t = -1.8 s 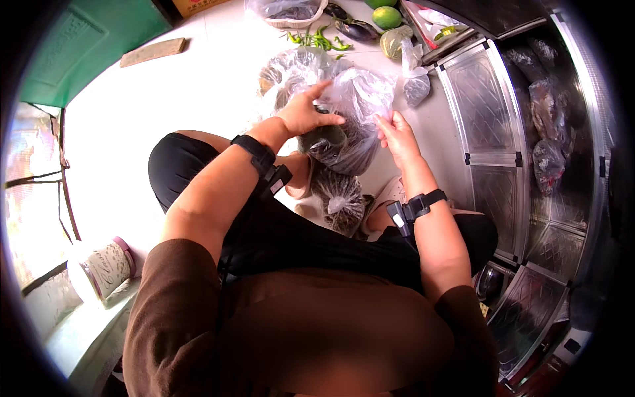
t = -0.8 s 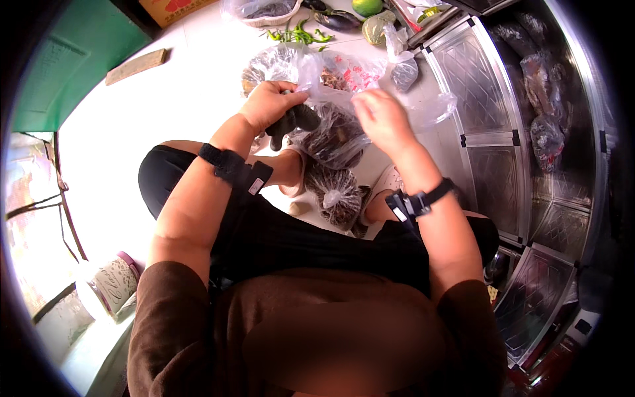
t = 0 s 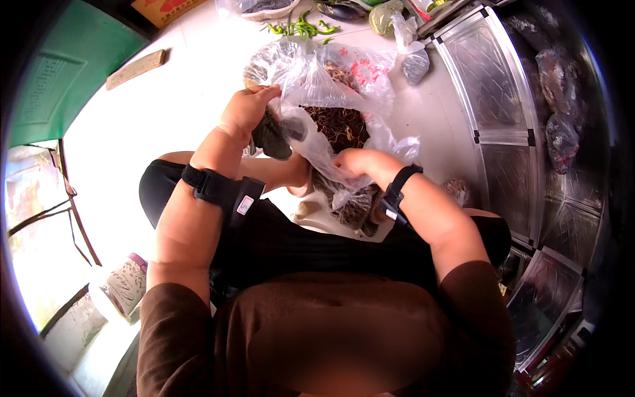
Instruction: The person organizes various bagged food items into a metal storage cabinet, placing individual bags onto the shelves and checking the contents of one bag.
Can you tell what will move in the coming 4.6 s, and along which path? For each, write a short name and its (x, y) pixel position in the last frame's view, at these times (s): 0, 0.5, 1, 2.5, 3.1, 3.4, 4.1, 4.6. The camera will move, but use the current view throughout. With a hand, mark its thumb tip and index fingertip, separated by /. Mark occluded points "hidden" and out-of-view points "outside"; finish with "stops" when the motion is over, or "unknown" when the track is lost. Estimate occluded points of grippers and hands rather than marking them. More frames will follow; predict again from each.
clear bag of dark dried strips: (333, 129) (331, 124) (326, 123) (351, 127) (361, 164) (352, 166) (342, 139) (357, 145)
dark green cloth: (272, 136) (267, 128) (271, 126) (272, 130) (358, 117) (346, 125) (319, 142) (301, 154)
left hand: (281, 89)/(283, 97) (278, 82)/(285, 90) (284, 78)/(292, 88) (280, 90)/(283, 89) (375, 123)/(383, 106) (356, 137)/(356, 84) (335, 107)/(335, 99) (349, 130)/(353, 118)
right hand: (338, 166)/(336, 163) (329, 137)/(318, 115) (349, 116)/(341, 95) (414, 112)/(420, 93) (376, 123)/(376, 109) (367, 124)/(361, 117) (384, 102)/(379, 97) (398, 91)/(387, 89)

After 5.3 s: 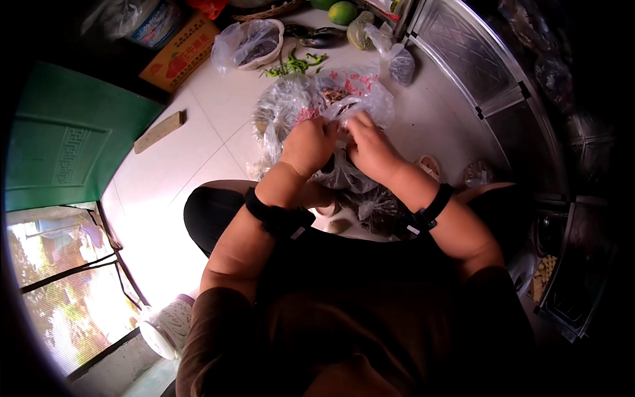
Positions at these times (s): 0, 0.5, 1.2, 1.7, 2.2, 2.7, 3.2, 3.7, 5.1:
clear bag of dark dried strips: (349, 167) (355, 167) (352, 154) (365, 158) (366, 172) (361, 163) (361, 178) stops
dark green cloth: (325, 164) (326, 164) (330, 182) (334, 194) (364, 160) (341, 144) (344, 167) (334, 171) hidden
left hand: (333, 125)/(323, 129) (339, 137)/(337, 135) (327, 167)/(318, 168) (337, 184)/(329, 186) (365, 142)/(369, 143) (342, 125)/(341, 125) (356, 136)/(362, 127) (345, 147)/(341, 145) (349, 153)/(345, 148)
right hand: (350, 140)/(343, 127) (349, 141)/(339, 124) (415, 110)/(408, 116) (423, 126)/(421, 131) (355, 126)/(344, 123) (368, 128)/(362, 132) (346, 161)/(340, 159) (348, 157)/(349, 155) (357, 161)/(360, 154)

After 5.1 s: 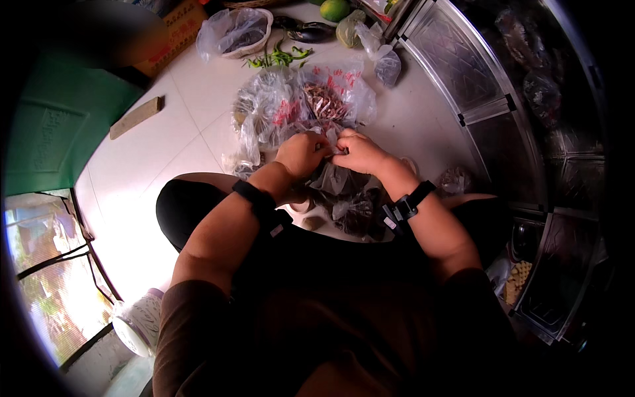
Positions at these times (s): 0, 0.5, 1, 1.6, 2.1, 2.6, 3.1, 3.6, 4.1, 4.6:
clear bag of dark dried strips: (339, 174) (330, 173) (329, 157) (461, 125) (548, 140) (558, 107) (563, 95) (560, 100) hidden hidden
dark green cloth: hidden hidden hidden (295, 137) (304, 141) (308, 148) (315, 142) (313, 149) (311, 142) (293, 149)
round knotted bag of brown dried food: (453, 181) (453, 181) (453, 181) (453, 181) (453, 181) (453, 181) (453, 181) (453, 181) (453, 181) (451, 193)
left hand: (328, 151)/(324, 145) (321, 146)/(318, 142) (321, 145)/(316, 144) (285, 114)/(283, 108) (299, 118)/(296, 114) (303, 128)/(301, 124) (311, 128)/(309, 123) (311, 131)/(308, 126) (304, 117)/(305, 114) (287, 123)/(287, 120)
right hand: (336, 159)/(339, 152) (350, 153)/(349, 152) (336, 141)/(332, 133) (495, 136)/(488, 127) (582, 150)/(579, 146) (587, 100)/(590, 103) (534, 101)/(564, 110) (535, 107)/(562, 115) (499, 196)/(497, 192) (445, 208)/(465, 203)

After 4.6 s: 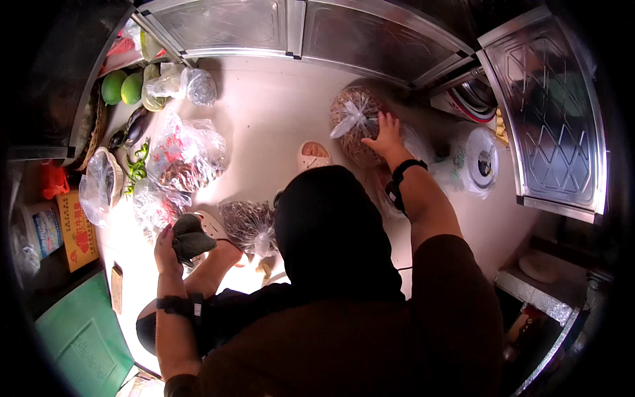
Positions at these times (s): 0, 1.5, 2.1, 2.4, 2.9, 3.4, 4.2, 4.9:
dark green cloth: (192, 238) (194, 232) (196, 239) (197, 245) (206, 229) (206, 230) (209, 227) (190, 200)
round knotted bag of brown dried food: (359, 121) hidden hidden hidden outside outside hidden hidden
large white bag with red print: (412, 154) (412, 154) (400, 174) (393, 173) (485, 50) outside outside outside
left hand: (168, 231)/(170, 224) (174, 223)/(176, 215) (174, 227)/(176, 220) (177, 229)/(178, 223) (187, 221)/(187, 214) (190, 221)/(190, 215) (196, 220)/(195, 213) (176, 219)/(176, 213)
right hand: (365, 140)/(383, 115) (438, 137)/(436, 134) (398, 178)/(434, 165) (400, 165)/(406, 162) (486, 63)/(487, 32) outside outside outside

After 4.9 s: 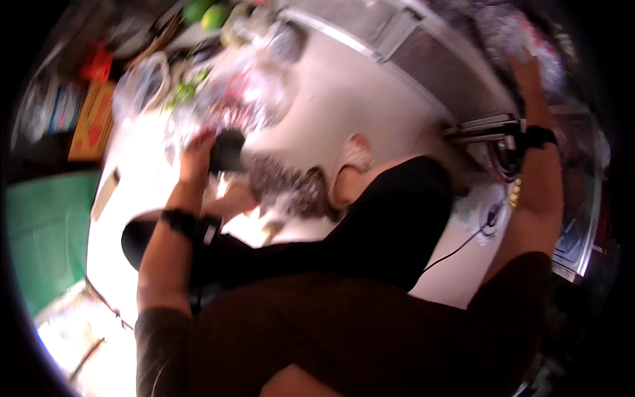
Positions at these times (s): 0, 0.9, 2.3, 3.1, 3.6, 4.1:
dark green cloth: (227, 151) (169, 171) (251, 244) hidden hidden (222, 233)
large white bag with red print: (521, 45) (498, 45) stops
knotted clear bag of brown pieces: (283, 186) (269, 198) (273, 212) (214, 200) (212, 199) (245, 208)
clear bag of pale dried slices: (189, 127) (189, 127) (189, 127) (189, 127) (168, 169) (184, 137)
left hand: (207, 162)/(208, 158) (146, 159)/(148, 149) (250, 213)/(247, 205) (220, 222)/(225, 222) (216, 224)/(223, 223) (221, 205)/(214, 191)
right hand: (492, 61)/(496, 52) (290, 224)/(288, 189) (245, 181)/(239, 174) (210, 179)/(188, 155) (195, 163)/(190, 155) (199, 95)/(190, 100)

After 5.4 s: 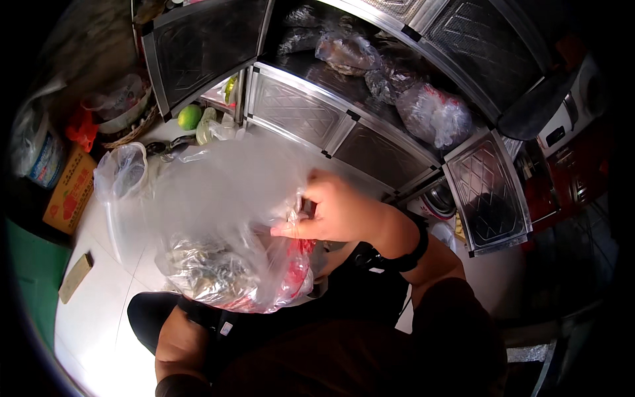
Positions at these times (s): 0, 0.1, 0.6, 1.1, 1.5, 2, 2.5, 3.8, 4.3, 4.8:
dark green cloth: hidden hidden (253, 274) (250, 254) (248, 250) (253, 247) (268, 263) (251, 278) (219, 260) (226, 286)
clear bag of pale dried slices: (233, 243) (231, 221) (284, 217) (426, 85) (428, 74) (444, 79) hidden hidden hidden hidden
red-printed bag of reddish dried strips: (216, 196) (216, 196) (216, 196) (216, 196) (216, 196) (216, 196) (216, 196) (216, 172) (201, 205) (244, 248)
left hand: (217, 231)/(240, 223) (221, 230)/(244, 222) (233, 215)/(261, 217) (231, 223)/(252, 225) (231, 223)/(247, 226) (239, 224)/(251, 227) (276, 237)/(283, 239) (247, 256)/(254, 252) (201, 222)/(203, 224) (235, 270)/(236, 250)
right hand: (282, 228)/(283, 198) (285, 221)/(286, 179) (325, 188)/(309, 191) (441, 98)/(443, 92) (448, 96)/(451, 89) (444, 89)/(448, 84) (418, 80)/(422, 73) (228, 162)/(229, 158) (247, 196)/(231, 195) (245, 257)/(232, 237)

